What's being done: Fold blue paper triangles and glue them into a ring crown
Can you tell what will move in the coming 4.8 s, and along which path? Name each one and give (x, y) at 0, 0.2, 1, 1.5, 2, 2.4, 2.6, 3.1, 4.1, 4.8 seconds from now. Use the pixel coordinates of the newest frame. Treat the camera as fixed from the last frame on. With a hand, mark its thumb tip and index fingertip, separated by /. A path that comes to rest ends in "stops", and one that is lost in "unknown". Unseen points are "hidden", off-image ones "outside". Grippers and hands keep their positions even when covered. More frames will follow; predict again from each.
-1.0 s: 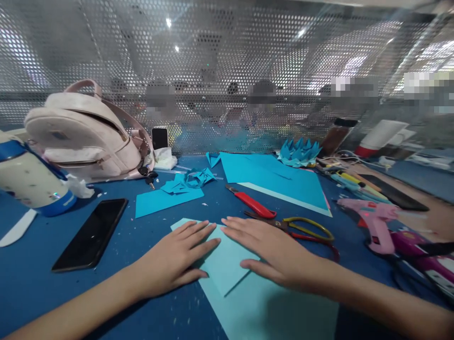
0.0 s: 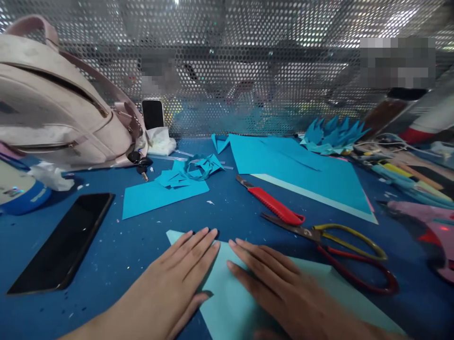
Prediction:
light blue paper sheet: (238, 304) (231, 298) (241, 321) (240, 313) (241, 313) (239, 310) (239, 310) (238, 311) stops
left hand: (209, 292)/(226, 247) (210, 296)/(229, 250) (183, 280)/(220, 258) (187, 282)/(220, 258) (187, 282)/(219, 259) (186, 282)/(219, 260) (195, 283)/(221, 254) (202, 287)/(220, 249) (199, 291)/(217, 248) (197, 287)/(215, 248)
right hand: (252, 337)/(226, 265) (253, 337)/(227, 270) (251, 317)/(229, 271) (252, 312)/(229, 272) (252, 309)/(229, 272) (255, 305)/(229, 271) stops

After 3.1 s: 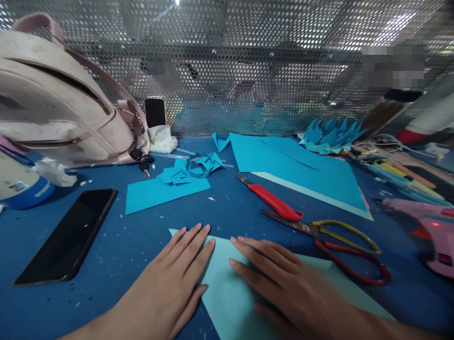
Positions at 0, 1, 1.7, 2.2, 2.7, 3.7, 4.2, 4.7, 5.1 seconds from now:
light blue paper sheet: (240, 300) (240, 307) (240, 303) (240, 304) (241, 308) (241, 304) (243, 304) (244, 302) (277, 323)
left hand: (205, 279)/(223, 243) (203, 283)/(219, 242) (200, 279)/(218, 242) (200, 280)/(217, 243) (187, 275)/(218, 246) (187, 273)/(218, 248) outside/(234, 274) outside/(250, 328) outside/(252, 332)
right hand: (256, 297)/(230, 265) (256, 297)/(231, 266) (255, 295)/(231, 266) (255, 294)/(232, 267) (255, 294)/(229, 264) (257, 293)/(229, 265) (257, 290)/(229, 263) (247, 292)/(225, 250) (207, 268)/(191, 234)

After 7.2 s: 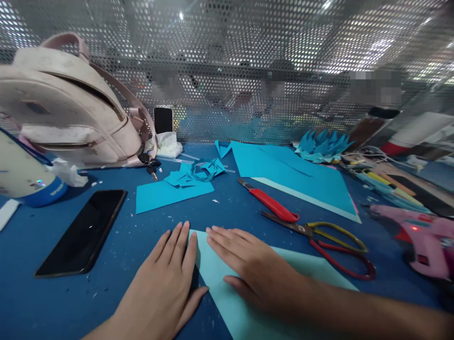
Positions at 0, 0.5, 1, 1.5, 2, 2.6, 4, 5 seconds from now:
light blue paper sheet: (259, 319) (279, 333) (279, 334) (280, 325) (272, 318) (279, 318) (262, 291) (247, 275)
left hand: (203, 277)/(199, 236) outside/(231, 301) outside/(239, 310) outside/(252, 326) outside/(252, 324) outside/(252, 328) (212, 260)/(209, 265) (200, 240)/(185, 258)
right hand: (220, 281)/(205, 242) (224, 274)/(205, 243) (223, 278)/(205, 243) (187, 263)/(179, 229) (257, 275)/(244, 243) (327, 279)/(310, 250) (276, 241)/(278, 248) (284, 237)/(285, 248)

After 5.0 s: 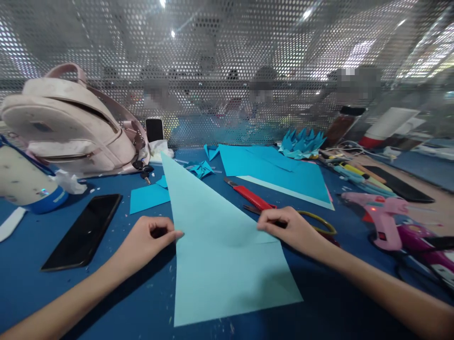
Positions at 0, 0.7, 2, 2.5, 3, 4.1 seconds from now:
light blue paper sheet: (223, 255) (217, 300) (219, 282) (220, 297) (219, 303) (221, 292)
left hand: (184, 229)/(171, 245) (186, 249)/(175, 256) (187, 260)/(196, 258) stops
right hand: (254, 222)/(259, 232) (233, 320)/(197, 270) (287, 312)/(256, 277) (282, 309)/(266, 279) (205, 255)/(191, 229) (197, 212)/(193, 194)

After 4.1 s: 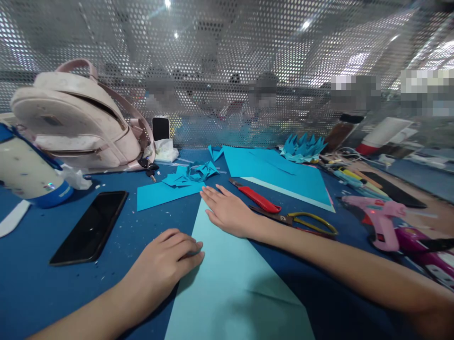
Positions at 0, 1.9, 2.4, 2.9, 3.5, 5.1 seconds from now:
light blue paper sheet: (231, 288) (232, 295) (232, 305) (236, 302) (236, 292) outside
left hand: (197, 257)/(205, 256) (195, 260)/(207, 257) (195, 261)/(206, 260) (193, 259)/(208, 260) (200, 245)/(205, 245) unknown
right hand: (204, 211)/(199, 193) (309, 333)/(293, 294) unknown

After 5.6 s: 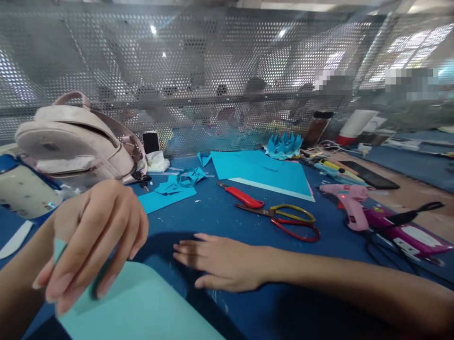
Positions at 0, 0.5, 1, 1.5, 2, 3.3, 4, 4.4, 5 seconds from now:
light blue paper sheet: (145, 320) (136, 331) outside (161, 306) (162, 279) (204, 243) (205, 246) (205, 248) (207, 260)
right hand: (195, 287)/(174, 255) (201, 206)/(191, 201) (197, 202)/(196, 204) (142, 270)/(138, 266) (152, 227)/(147, 240) (231, 231)/(234, 230) (240, 222)/(238, 227) (240, 221)/(239, 228) (253, 227)/(260, 235)

